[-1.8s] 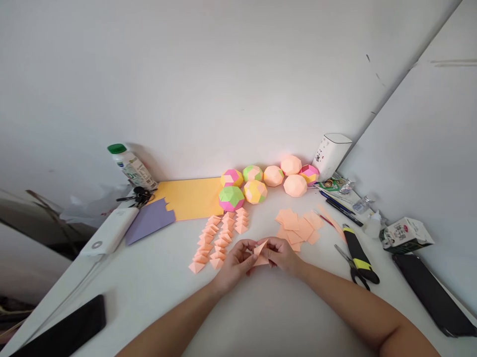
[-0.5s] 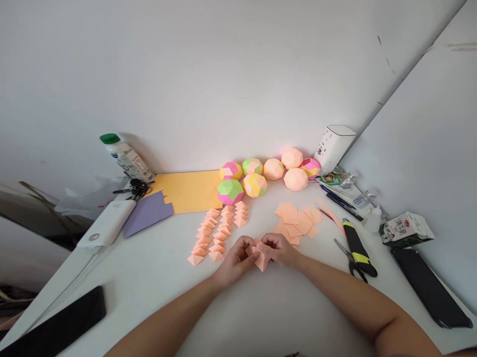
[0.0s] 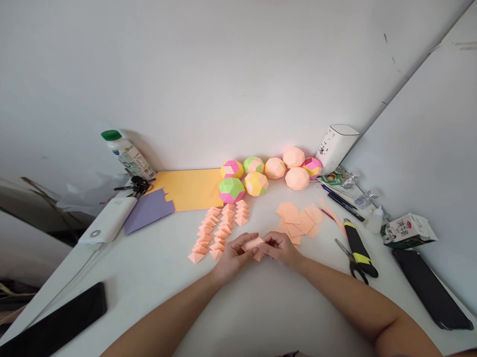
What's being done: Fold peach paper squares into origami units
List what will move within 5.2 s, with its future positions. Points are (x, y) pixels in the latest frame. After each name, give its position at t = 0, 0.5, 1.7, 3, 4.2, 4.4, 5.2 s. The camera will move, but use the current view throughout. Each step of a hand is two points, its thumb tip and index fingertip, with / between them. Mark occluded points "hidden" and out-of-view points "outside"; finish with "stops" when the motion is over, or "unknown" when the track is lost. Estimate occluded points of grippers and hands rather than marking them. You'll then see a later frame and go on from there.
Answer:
left hand: (258, 247)/(259, 237) (258, 245)/(261, 242) (259, 246)/(262, 248) (258, 242)/(256, 244) (253, 239)/(253, 241) (255, 239)/(254, 244) (251, 239)/(250, 242)
right hand: (260, 244)/(264, 250) (261, 244)/(264, 245) (261, 243)/(262, 246) (261, 243)/(257, 244) stops

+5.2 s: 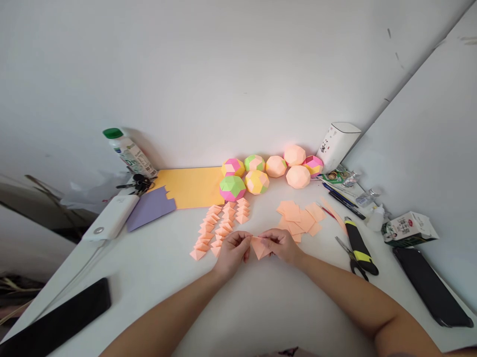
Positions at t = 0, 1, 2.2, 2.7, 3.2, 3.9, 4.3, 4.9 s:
right hand: (261, 239)/(257, 240) (262, 239)/(258, 239) (261, 244)/(261, 246) (266, 243)/(270, 244) (262, 244)/(265, 246) (265, 243)/(268, 244) (264, 239)/(267, 238) (263, 237)/(264, 242)

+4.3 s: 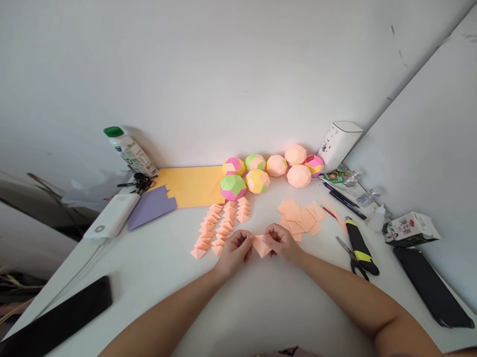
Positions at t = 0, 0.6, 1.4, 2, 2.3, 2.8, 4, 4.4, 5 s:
left hand: (252, 235)/(251, 240) (253, 234)/(255, 232) (256, 240)/(257, 232) (257, 241)/(258, 232) (257, 242)/(258, 232) (257, 242)/(258, 232) (258, 241)/(259, 245) (258, 243)/(260, 246) (260, 246)/(247, 259)
right hand: (264, 238)/(268, 237) (264, 237)/(264, 241) (263, 237)/(261, 236) (262, 239)/(259, 236) (262, 240)/(259, 238) (261, 241)/(258, 238) (260, 243)/(256, 240) (261, 243)/(259, 246) (262, 248)/(264, 251)

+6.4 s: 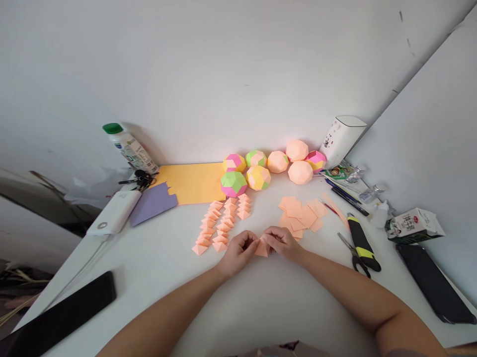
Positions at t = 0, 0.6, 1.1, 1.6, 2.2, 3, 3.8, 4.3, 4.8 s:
peach origami paper: (262, 248) (260, 238) stops
left hand: (259, 240)/(256, 246) (256, 235)/(255, 232) (258, 240)/(258, 233) (258, 239)/(258, 232) (258, 239)/(259, 234) stops
right hand: (264, 237)/(264, 244) (262, 238)/(266, 243) (263, 236)/(258, 234) (264, 237)/(258, 231) (262, 237)/(259, 236) stops

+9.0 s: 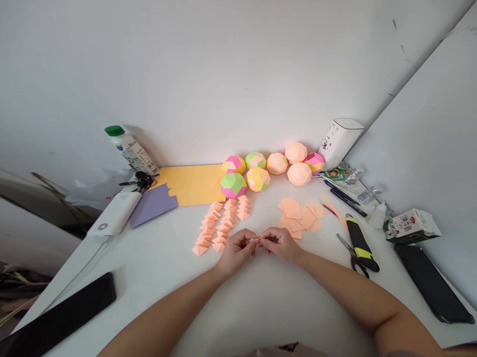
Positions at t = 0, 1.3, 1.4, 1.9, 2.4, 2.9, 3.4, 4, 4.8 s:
left hand: (258, 240)/(257, 243) (256, 237)/(250, 244) (254, 234)/(248, 242) (254, 234)/(256, 244) (253, 232)/(251, 244) (253, 233)/(253, 244) (253, 234)/(249, 231) (254, 235)/(251, 235) (254, 232)/(255, 237)
right hand: (261, 240)/(260, 243) (264, 238)/(268, 241) (267, 234)/(271, 237) (265, 241)/(259, 242) (262, 243)/(260, 238) (262, 240)/(261, 236) (264, 236)/(260, 235) (265, 235)/(260, 235) (267, 243)/(258, 244)

